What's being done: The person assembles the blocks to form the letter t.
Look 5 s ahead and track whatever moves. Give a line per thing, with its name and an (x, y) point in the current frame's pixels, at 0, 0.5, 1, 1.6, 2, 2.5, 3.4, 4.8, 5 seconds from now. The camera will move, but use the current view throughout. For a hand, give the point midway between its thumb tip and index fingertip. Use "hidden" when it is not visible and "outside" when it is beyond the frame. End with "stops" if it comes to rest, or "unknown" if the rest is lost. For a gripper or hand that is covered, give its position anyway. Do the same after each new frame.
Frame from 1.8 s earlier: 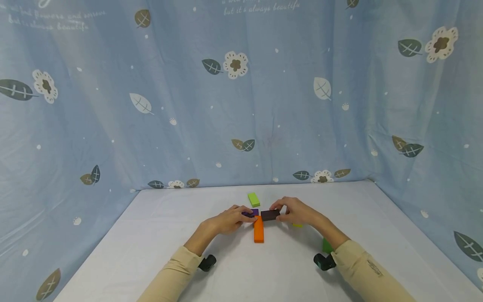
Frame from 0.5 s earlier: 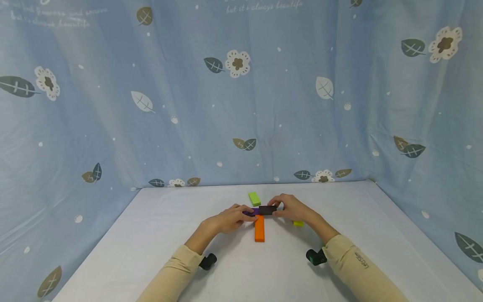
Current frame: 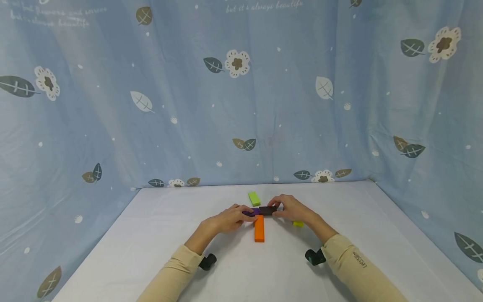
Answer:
right hand: (269, 212) (269, 214) (269, 214) (269, 214) (269, 214) (268, 214) (263, 204) (256, 196) (254, 197)

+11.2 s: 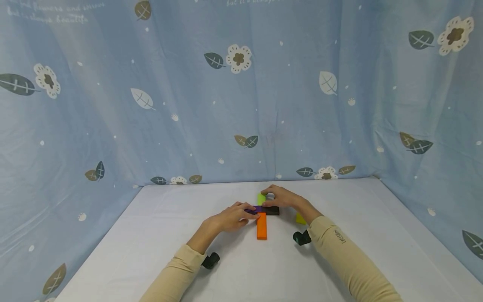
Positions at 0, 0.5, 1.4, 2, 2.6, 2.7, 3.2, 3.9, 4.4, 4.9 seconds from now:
right hand: (260, 201) (260, 201) (266, 197) (274, 198) (282, 205) (284, 207) (295, 212) (301, 219) (303, 222) (302, 223)

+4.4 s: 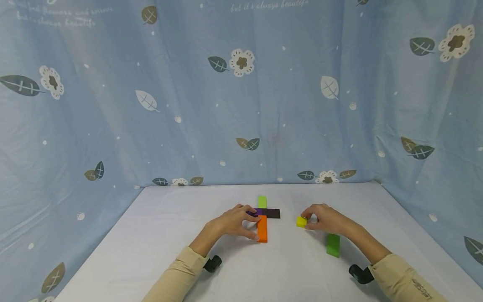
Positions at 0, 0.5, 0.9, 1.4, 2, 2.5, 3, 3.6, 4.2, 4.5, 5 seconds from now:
small yellow block: (301, 222) (301, 222) (300, 223) (300, 223) (298, 224) (294, 227) (292, 231) (288, 236) (283, 240) (281, 241) (276, 243)
right hand: (303, 225) (303, 226) (303, 226) (302, 226) (300, 228) (297, 232) (294, 236) (290, 240) (285, 244) (282, 245) (277, 248)

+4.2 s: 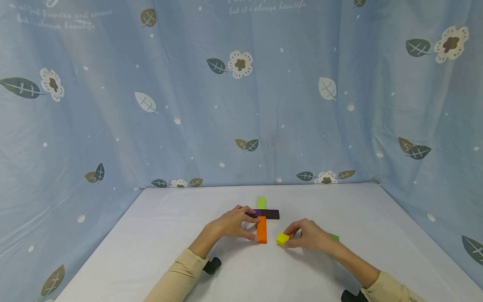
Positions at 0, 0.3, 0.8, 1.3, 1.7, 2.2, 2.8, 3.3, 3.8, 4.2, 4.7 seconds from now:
small yellow block: (282, 240) (280, 241) (275, 243) (271, 246) (270, 247) stops
right hand: (284, 244) (281, 246) (276, 248) (272, 251) (271, 252) stops

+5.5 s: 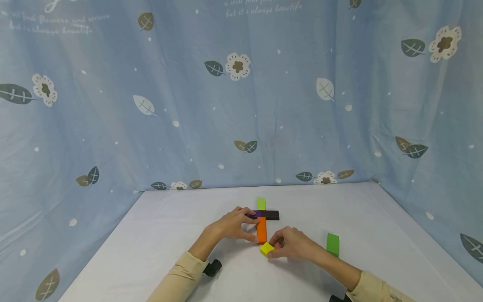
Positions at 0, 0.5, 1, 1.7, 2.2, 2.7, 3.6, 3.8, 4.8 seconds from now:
right hand: (268, 255) (271, 248) (276, 241) (290, 237) (301, 238) (315, 239) (332, 243) (332, 244) (334, 247)

